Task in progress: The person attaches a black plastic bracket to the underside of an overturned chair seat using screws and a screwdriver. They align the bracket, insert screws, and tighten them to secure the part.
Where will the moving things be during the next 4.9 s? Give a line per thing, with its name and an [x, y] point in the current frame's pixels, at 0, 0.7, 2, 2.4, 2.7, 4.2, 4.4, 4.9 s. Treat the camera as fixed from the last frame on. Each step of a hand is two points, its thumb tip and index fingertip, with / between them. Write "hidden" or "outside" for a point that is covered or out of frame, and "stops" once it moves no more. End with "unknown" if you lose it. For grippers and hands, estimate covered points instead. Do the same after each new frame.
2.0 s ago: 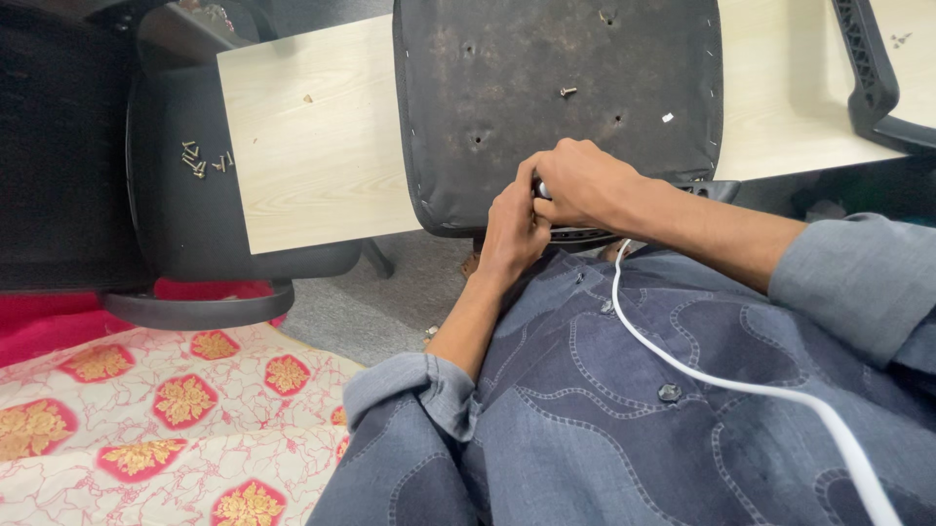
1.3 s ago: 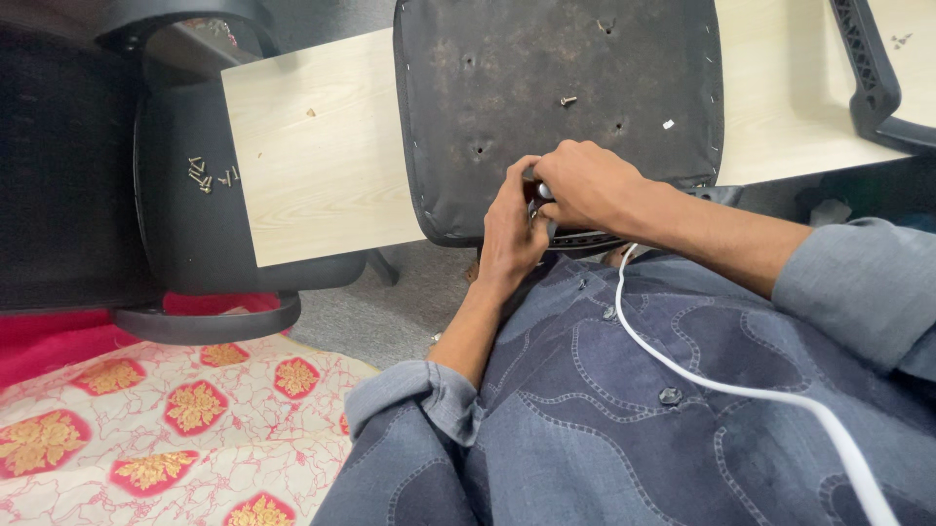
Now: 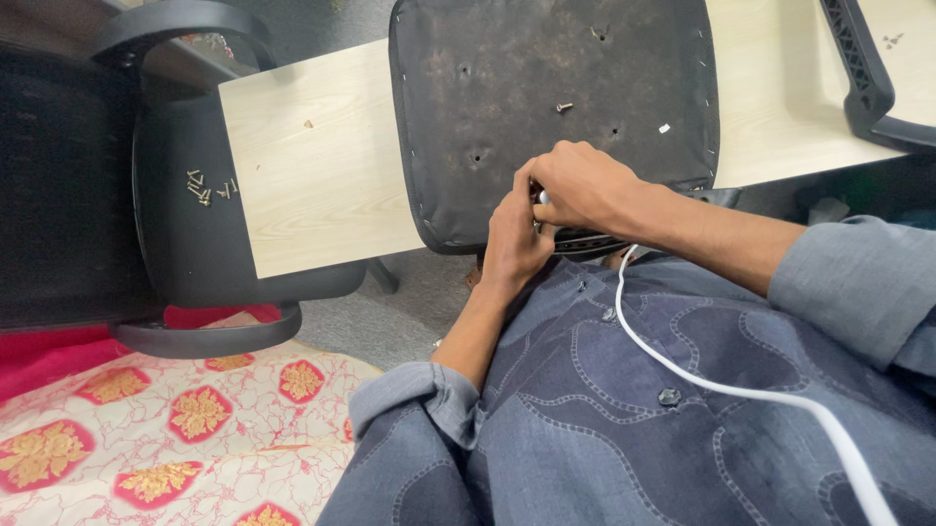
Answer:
stubby black screwdriver with white cap: [541, 196] [540, 195] [540, 198] [540, 200] [539, 203] [526, 213] [527, 215] [516, 217]
left hand: [549, 215]/[537, 162] [543, 214]/[536, 165] [538, 213]/[540, 168] [537, 218]/[542, 173] [541, 216]/[540, 172] [542, 210]/[520, 203] [531, 219]/[527, 214] [536, 212]/[510, 206]
right hand: [544, 209]/[527, 191] [540, 212]/[535, 189] [546, 219]/[527, 198] [546, 216]/[539, 195] [542, 221]/[538, 200] [586, 192]/[574, 169] stops

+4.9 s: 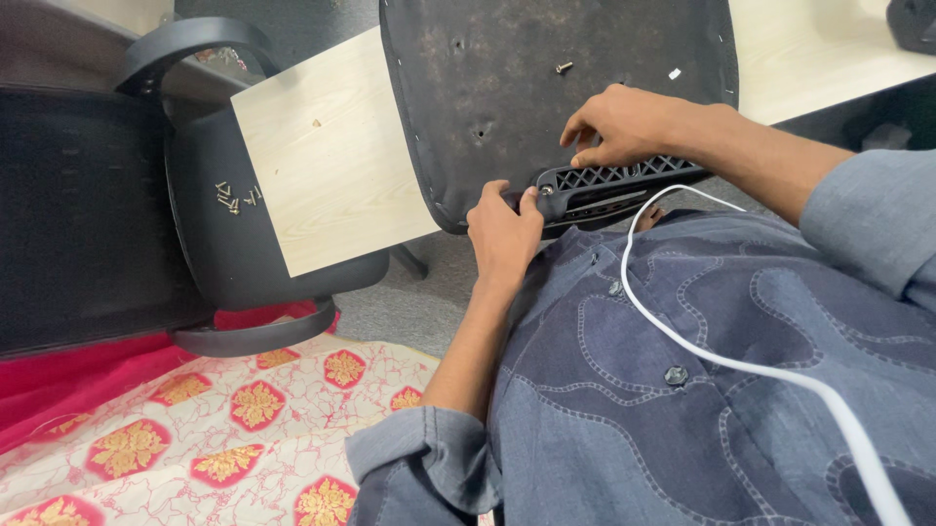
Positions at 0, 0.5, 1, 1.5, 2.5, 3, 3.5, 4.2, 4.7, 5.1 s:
stubby black screwdriver with white cap: [510, 197] [519, 199] [511, 195] [504, 190] [529, 202] [523, 201] hidden hidden [532, 185] hidden
left hand: [529, 190]/[503, 186] [524, 207]/[516, 202] [544, 210]/[528, 192] [516, 167]/[505, 188] [523, 219]/[520, 202] [506, 184]/[518, 195] [562, 200]/[547, 201] [529, 212]/[532, 192] [538, 200]/[527, 186] [543, 198]/[524, 201]
right hand: [580, 163]/[571, 138] [581, 168]/[571, 144] [580, 173]/[572, 150] [585, 174]/[578, 149] [589, 173]/[581, 150] [591, 174]/[583, 152] [591, 177]/[584, 153] [592, 177]/[585, 151] [601, 175]/[592, 151] [603, 175]/[595, 150]

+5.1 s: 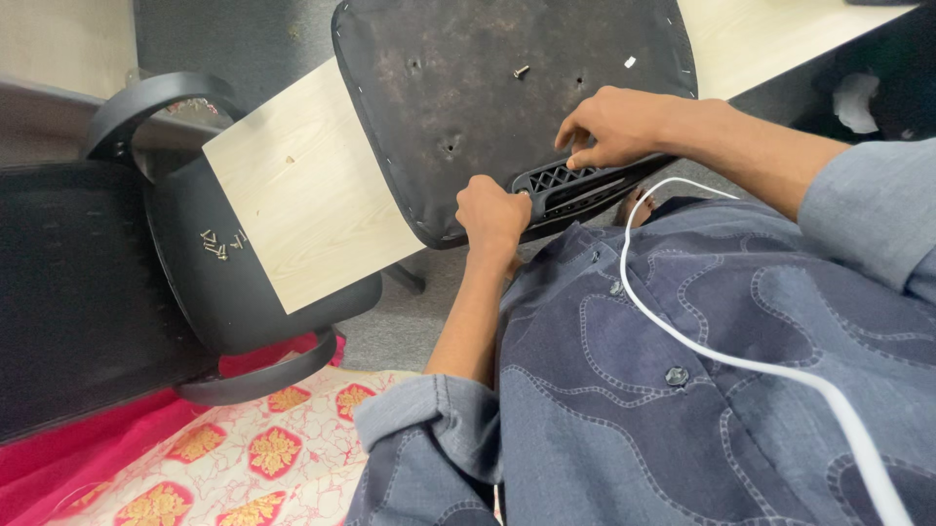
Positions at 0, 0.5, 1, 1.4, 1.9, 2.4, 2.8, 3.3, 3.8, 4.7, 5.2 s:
stubby black screwdriver with white cap: hidden hidden hidden hidden [501, 195] [527, 202] [518, 195] [505, 186] [515, 186] [533, 186] [513, 184]
left hand: [519, 195]/[501, 200] [525, 202]/[512, 190] [512, 222]/[518, 200] [525, 187]/[507, 207] [514, 197]/[507, 190] [523, 218]/[526, 195] [506, 209]/[525, 198] [519, 179]/[497, 174] [521, 199]/[510, 207] [532, 199]/[523, 189] [521, 192]/[515, 183]
right hand: [575, 165]/[565, 141] [576, 166]/[565, 142] [575, 167]/[566, 142] [581, 167]/[570, 143] [581, 166]/[571, 141] [582, 162]/[573, 139] [581, 163]/[571, 139] [583, 163]/[574, 140] [582, 170]/[571, 147] [541, 189]/[505, 168] [527, 192]/[524, 178]

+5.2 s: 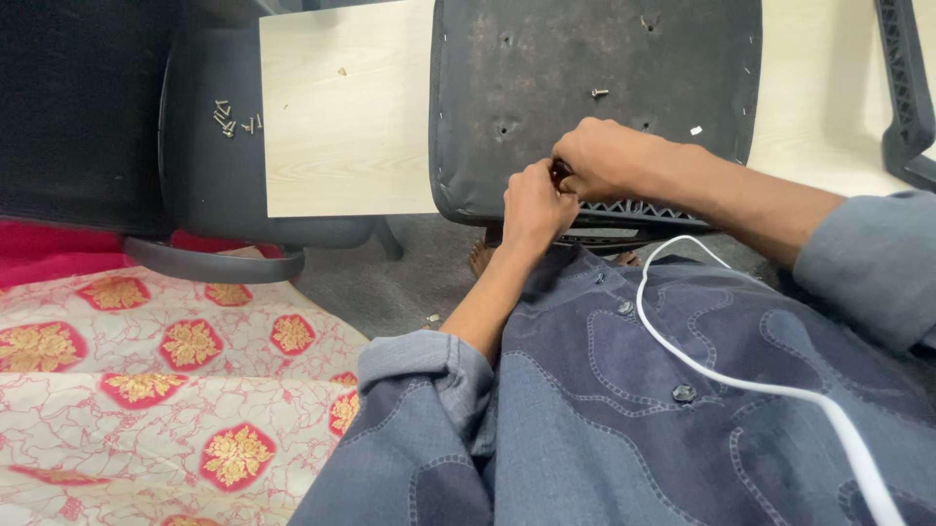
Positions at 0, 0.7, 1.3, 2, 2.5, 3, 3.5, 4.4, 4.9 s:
stubby black screwdriver with white cap: [560, 172] [559, 188] [559, 200] hidden hidden hidden hidden hidden hidden
left hand: [565, 183]/[561, 173] [562, 215]/[551, 200] [570, 204]/[569, 195] [577, 208]/[567, 175] [564, 197]/[555, 188] [572, 201]/[566, 187] [561, 206]/[559, 190] [560, 206]/[566, 183] [556, 204]/[558, 196]
right hand: [572, 184]/[572, 170] [543, 199]/[551, 190] [575, 204]/[586, 201] [577, 204]/[590, 217] [569, 215]/[574, 200] [571, 198]/[585, 208] [569, 219]/[569, 208] [566, 206]/[577, 213] [571, 223]/[575, 207]

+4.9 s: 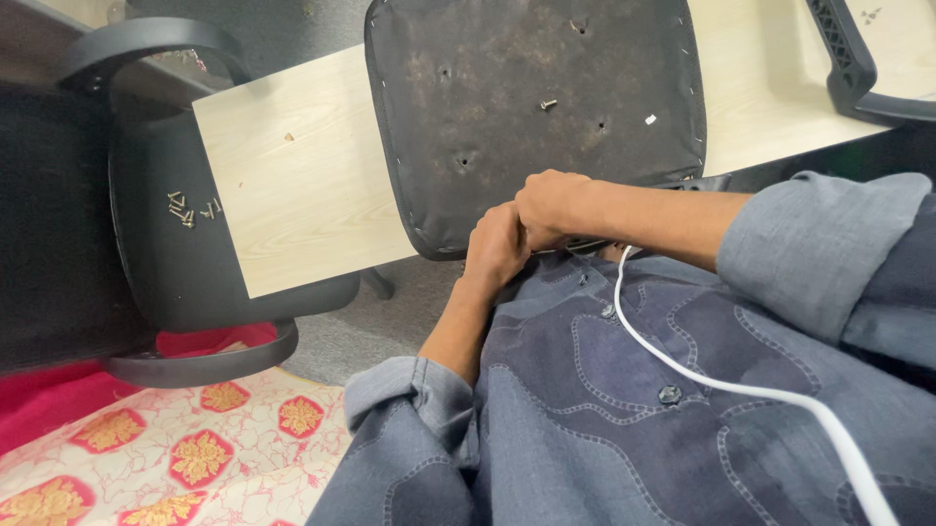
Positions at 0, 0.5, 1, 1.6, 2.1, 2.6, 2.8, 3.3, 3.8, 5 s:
left hand: [523, 225]/[524, 216] [529, 220]/[532, 193] [534, 222]/[519, 214] [522, 221]/[517, 205] [523, 219]/[511, 214] [524, 220]/[511, 208] [516, 227]/[515, 207] [524, 221]/[516, 207] [528, 223]/[523, 207] [521, 224]/[524, 201]
right hand: [541, 240]/[543, 224] [535, 216]/[550, 222] [534, 234]/[533, 217] [520, 218]/[528, 212] [518, 232]/[525, 218] [522, 218]/[525, 214] [522, 219]/[530, 211] [525, 229]/[531, 216] [529, 217]/[532, 210] [533, 222]/[543, 225]

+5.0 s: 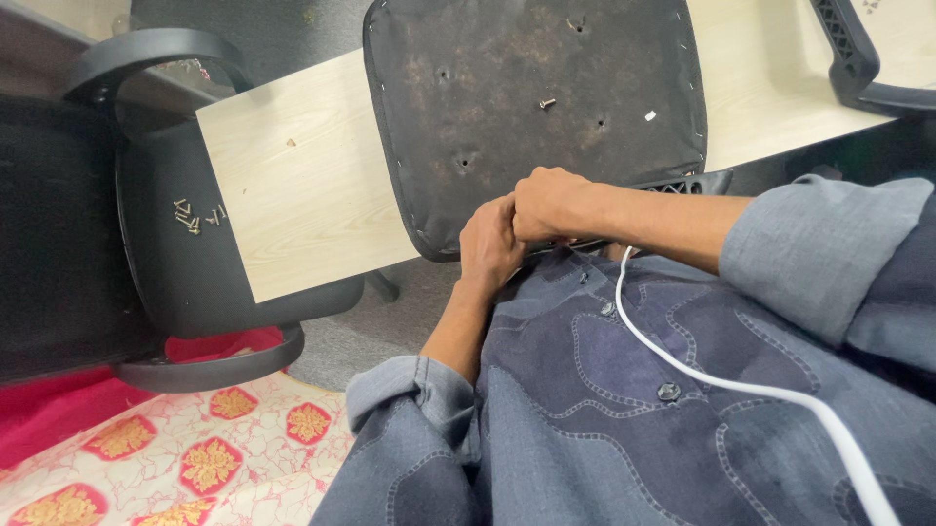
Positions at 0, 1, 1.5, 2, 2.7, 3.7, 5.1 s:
left hand: [519, 224]/[522, 201] [538, 228]/[522, 202] [529, 232]/[524, 216] [533, 227]/[526, 212] [525, 237]/[525, 213] [522, 228]/[517, 222] [530, 227]/[518, 225]
right hand: [532, 222]/[542, 225] [529, 231]/[535, 224] [541, 245]/[541, 229] [530, 233]/[536, 222] [538, 237]/[539, 233] [532, 233]/[534, 224] [525, 227]/[530, 219]

